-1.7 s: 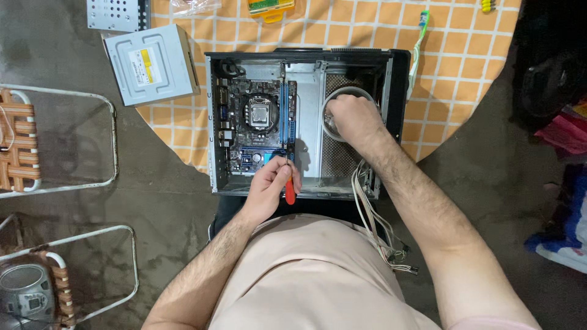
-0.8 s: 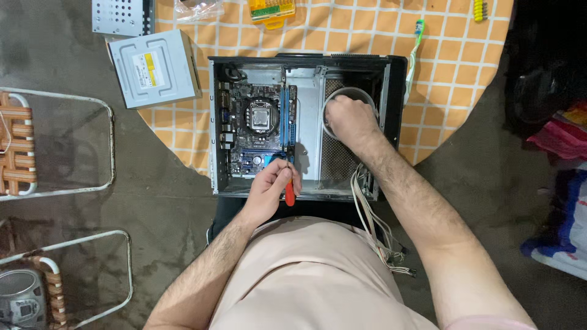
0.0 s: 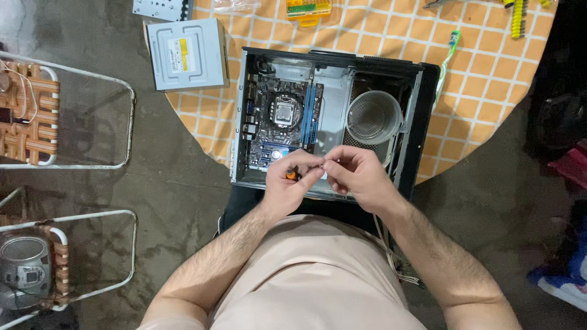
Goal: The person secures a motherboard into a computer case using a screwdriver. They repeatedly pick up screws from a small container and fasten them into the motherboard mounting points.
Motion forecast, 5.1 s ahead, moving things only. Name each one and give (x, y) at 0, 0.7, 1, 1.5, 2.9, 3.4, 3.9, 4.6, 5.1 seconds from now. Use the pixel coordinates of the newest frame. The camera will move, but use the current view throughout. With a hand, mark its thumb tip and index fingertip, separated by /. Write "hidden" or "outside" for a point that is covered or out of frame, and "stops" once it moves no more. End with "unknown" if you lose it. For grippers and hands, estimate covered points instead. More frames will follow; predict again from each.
red and orange screwdriver: (292, 175) (304, 171) (304, 171) (346, 180) (347, 189) (347, 183) (348, 180) (306, 146) (256, 140)
small metal screw: (322, 165) (312, 164) (308, 164) (301, 163) (310, 186) (311, 183) (311, 180) hidden hidden
left hand: (321, 169)/(321, 158) (312, 160)/(316, 156) (310, 157)/(315, 155) (298, 161)/(296, 156) (314, 191)/(305, 187) (310, 187)/(309, 182) (311, 184)/(309, 177) (290, 204)/(286, 205) (275, 199)/(266, 203)
right hand: (324, 164)/(322, 167) (310, 187)/(318, 180) (307, 179)/(314, 173) (347, 187)/(344, 175) (346, 189)/(348, 184) (348, 183)/(349, 177) (349, 181)/(350, 175) (300, 149)/(304, 138) (253, 143)/(247, 137)

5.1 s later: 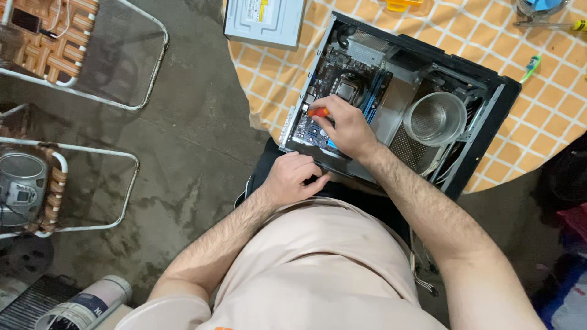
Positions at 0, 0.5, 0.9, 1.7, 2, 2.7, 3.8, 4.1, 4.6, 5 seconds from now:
red and orange screwdriver: (318, 112) (314, 111) (311, 108) (306, 105) (308, 104) (307, 104) (305, 109) (307, 108) stops
left hand: (330, 175)/(318, 176) (329, 173)/(318, 175) (315, 115)/(311, 112) (306, 111)/(301, 105) (305, 113)/(304, 103) (307, 113)/(301, 101) (305, 113)/(301, 104) (307, 111)/(301, 104) stops
right hand: (314, 115)/(311, 107) (311, 115)/(306, 109) (307, 112)/(308, 101) (306, 114)/(306, 93) (304, 116)/(306, 87) (302, 117)/(303, 88) (299, 113)/(303, 101) (298, 114)/(304, 99) (304, 115)/(304, 97) (304, 115)/(304, 96)

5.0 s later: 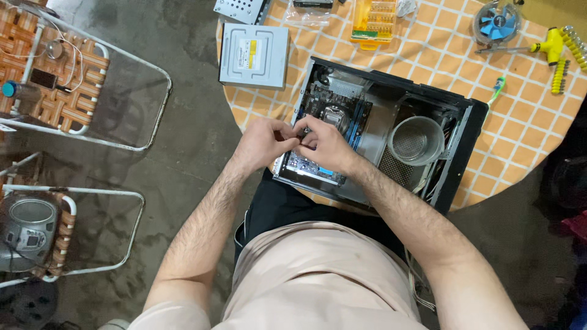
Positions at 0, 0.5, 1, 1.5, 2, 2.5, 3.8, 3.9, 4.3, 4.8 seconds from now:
red and orange screwdriver: (299, 138) (298, 137) (290, 138) (338, 183) (329, 164) stops
left hand: (299, 144)/(294, 136) (299, 141)/(291, 137) (298, 141)/(293, 132) (332, 177)/(333, 173) (328, 165)/(336, 168) stops
right hand: (294, 147)/(292, 131) (292, 148)/(291, 128) (293, 144)/(293, 133) (348, 199)/(355, 193) (400, 136)/(395, 133) (391, 140)/(388, 139) (387, 143)/(385, 143) (389, 143)/(386, 143) (391, 145)/(389, 144) (387, 149)/(389, 146)

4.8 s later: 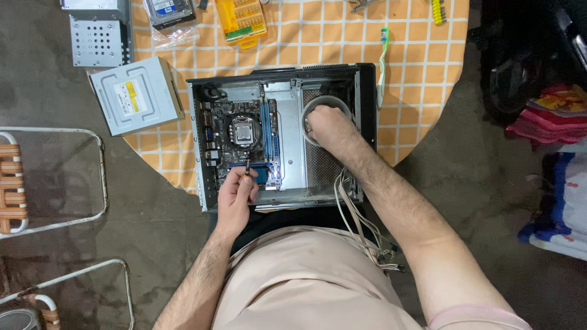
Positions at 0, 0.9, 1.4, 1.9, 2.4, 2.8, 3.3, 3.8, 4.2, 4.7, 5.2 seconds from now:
red and orange screwdriver: (247, 176) (247, 176) (248, 175) (244, 183) (277, 216) (286, 224) (326, 212) (317, 227) (299, 226) (294, 222) (292, 223)
small metal screw: hidden hidden hidden hidden (298, 220) (297, 220) (295, 220) (294, 220) (289, 218) (275, 212) (269, 208)
left hand: (247, 178)/(257, 176) (247, 178)/(257, 176) (246, 178)/(257, 176) (255, 182)/(259, 185) (299, 220)/(299, 221) (309, 227)/(309, 225) (312, 229)/(312, 229) (290, 221)/(293, 213) (285, 219)/(289, 213) (273, 213)/(277, 206) (266, 211)/(268, 205)
right hand: (310, 135)/(311, 131) (310, 141)/(314, 135) (311, 136)/(314, 132) (316, 138)/(320, 139) (299, 222)/(296, 223) (301, 231)/(295, 217) (329, 216)/(323, 210) (302, 225)/(297, 224) (293, 226)/(288, 228) (283, 226)/(293, 220) (280, 226)/(288, 226)

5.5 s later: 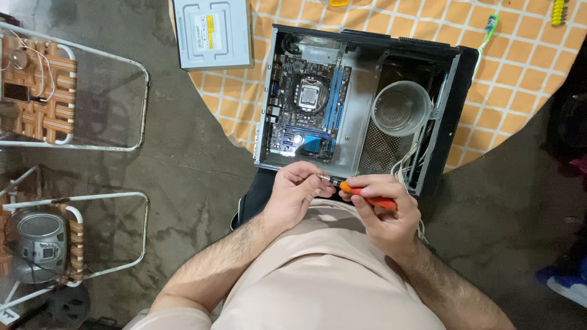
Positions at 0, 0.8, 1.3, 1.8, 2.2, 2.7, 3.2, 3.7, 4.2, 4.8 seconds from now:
red and orange screwdriver: (362, 193) (313, 133) (278, 136) (275, 139) (273, 139) stops
left hand: (317, 178)/(320, 172) (339, 210)/(323, 206) (319, 200)/(309, 198) (316, 198)/(309, 198) (271, 158)/(275, 158) (266, 126)/(265, 121) (244, 125)/(246, 122) (242, 123)/(246, 121) (270, 135)/(266, 128) (273, 138)/(270, 135)
right hand: (353, 194)/(360, 195) (310, 134)/(316, 123) (272, 142)/(272, 133) (271, 143)/(269, 137) (271, 145)/(269, 135) (271, 142)/(275, 131) (269, 145)/(268, 136) (269, 145)/(269, 136) (269, 143)/(273, 135) (272, 144)/(275, 134)

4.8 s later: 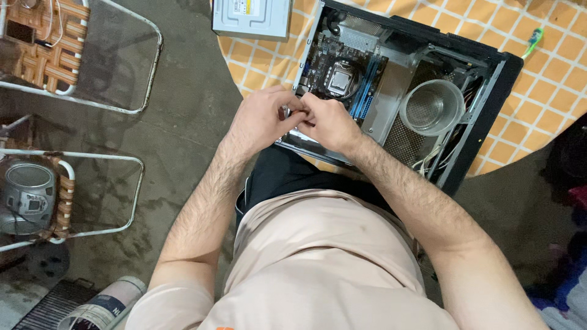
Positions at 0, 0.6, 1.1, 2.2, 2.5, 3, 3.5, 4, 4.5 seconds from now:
left hand: (302, 117)/(301, 112) (301, 120)/(295, 116) (297, 124)/(295, 118) (295, 123)/(290, 117) (294, 125)/(289, 118) (292, 122)/(289, 117) stops

